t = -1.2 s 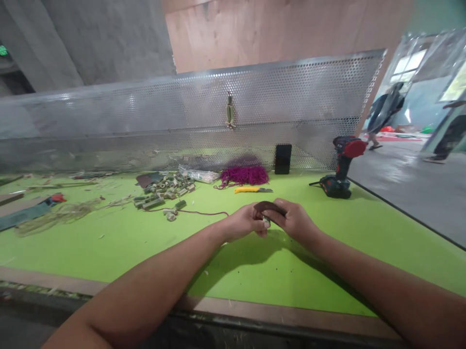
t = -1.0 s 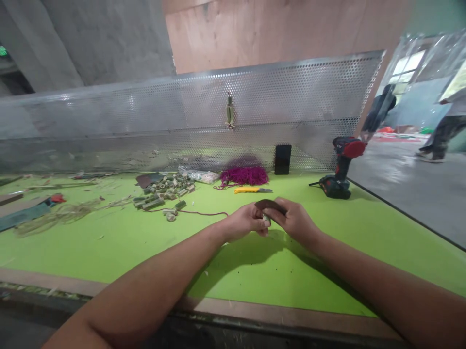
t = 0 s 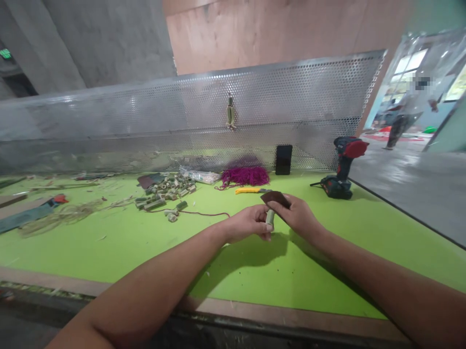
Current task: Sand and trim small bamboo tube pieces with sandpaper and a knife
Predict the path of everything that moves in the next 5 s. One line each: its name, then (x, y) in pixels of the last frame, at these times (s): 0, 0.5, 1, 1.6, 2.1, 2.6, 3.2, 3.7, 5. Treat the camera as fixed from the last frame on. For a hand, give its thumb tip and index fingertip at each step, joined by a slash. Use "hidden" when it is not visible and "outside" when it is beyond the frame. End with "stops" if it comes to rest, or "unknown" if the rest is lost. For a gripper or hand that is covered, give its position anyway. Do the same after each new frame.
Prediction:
small green bamboo tube piece: (270, 218) (269, 217) (267, 219) (264, 213) (269, 215) (270, 217) (269, 219) (265, 207) (261, 199)
left hand: (278, 228)/(271, 222) (278, 225)/(271, 220) (278, 224)/(275, 217) (273, 220)/(274, 201) (275, 225)/(273, 217) (277, 227)/(273, 220) (278, 225)/(275, 216) (270, 215)/(271, 199) (266, 207)/(265, 196)
right hand: (268, 206)/(269, 208) (268, 206)/(269, 209) (268, 206)/(269, 208) (268, 207)/(266, 207) (268, 208)/(272, 213) (268, 207)/(275, 214) (267, 208)/(275, 216) (273, 203)/(271, 206) (275, 200)/(275, 202)

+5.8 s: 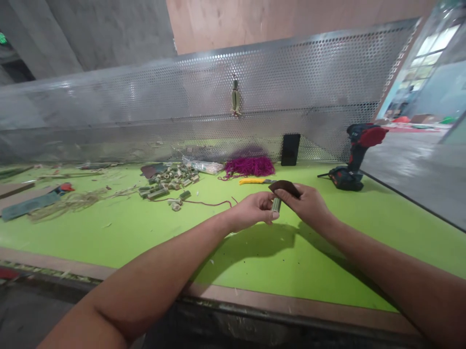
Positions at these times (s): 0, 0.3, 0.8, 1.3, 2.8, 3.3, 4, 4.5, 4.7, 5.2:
dark brown sandpaper sheet: (285, 187) (283, 190) (283, 189) (284, 189) (276, 194) (274, 198) (275, 193) (272, 198) stops

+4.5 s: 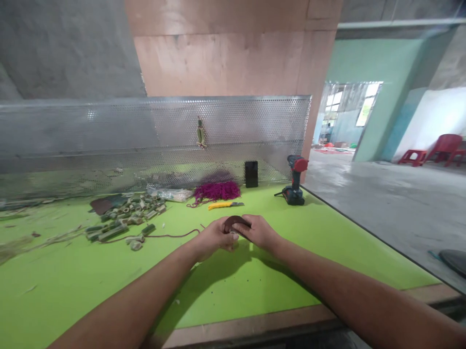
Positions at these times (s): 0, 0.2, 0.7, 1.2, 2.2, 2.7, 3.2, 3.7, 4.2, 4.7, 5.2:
left hand: (243, 238)/(242, 229) (243, 239)/(241, 229) (243, 242)/(242, 233) (243, 242)/(242, 232) (235, 222)/(232, 228) (236, 221)/(234, 228) (240, 238)/(238, 230) (241, 244)/(239, 233) (242, 239)/(240, 231) (243, 237)/(241, 228) (242, 235)/(240, 227)

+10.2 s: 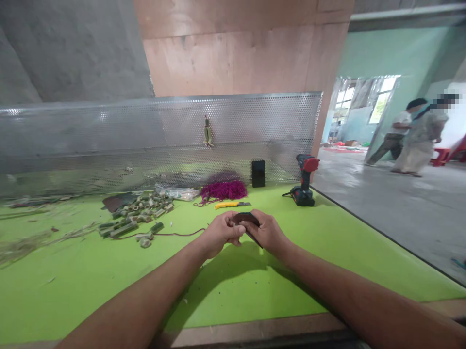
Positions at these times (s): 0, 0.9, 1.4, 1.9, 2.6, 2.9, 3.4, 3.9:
dark brown sandpaper sheet: (248, 219) (247, 218) (247, 218) (248, 221) (249, 216) (255, 211) (251, 218) (251, 215)
left hand: (249, 231)/(245, 225) (250, 232)/(245, 226) (250, 230)/(244, 226) (251, 235)/(246, 227) stops
right hand: (242, 221)/(245, 223) (242, 221)/(246, 225) (243, 222)/(246, 225) (244, 223)/(250, 228) (245, 221)/(250, 225) (249, 214)/(252, 216) (245, 221)/(250, 223) (244, 220)/(250, 223)

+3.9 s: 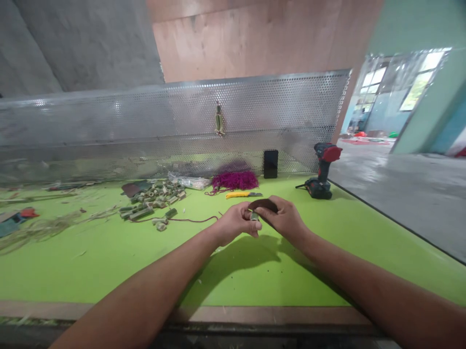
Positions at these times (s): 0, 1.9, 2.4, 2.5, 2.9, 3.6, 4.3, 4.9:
dark brown sandpaper sheet: (264, 205) (256, 205) (257, 205) (256, 206) (255, 205) (258, 208) (259, 213) (263, 201)
red and black cordless drill: (323, 171) hidden hidden hidden (336, 176) stops
left hand: (264, 227)/(263, 214) (247, 202)/(245, 209) (247, 202)/(244, 208) (247, 203)/(244, 208) (246, 201)/(244, 207) (252, 205)/(248, 211) (264, 228)/(263, 218) (265, 225)/(264, 216)

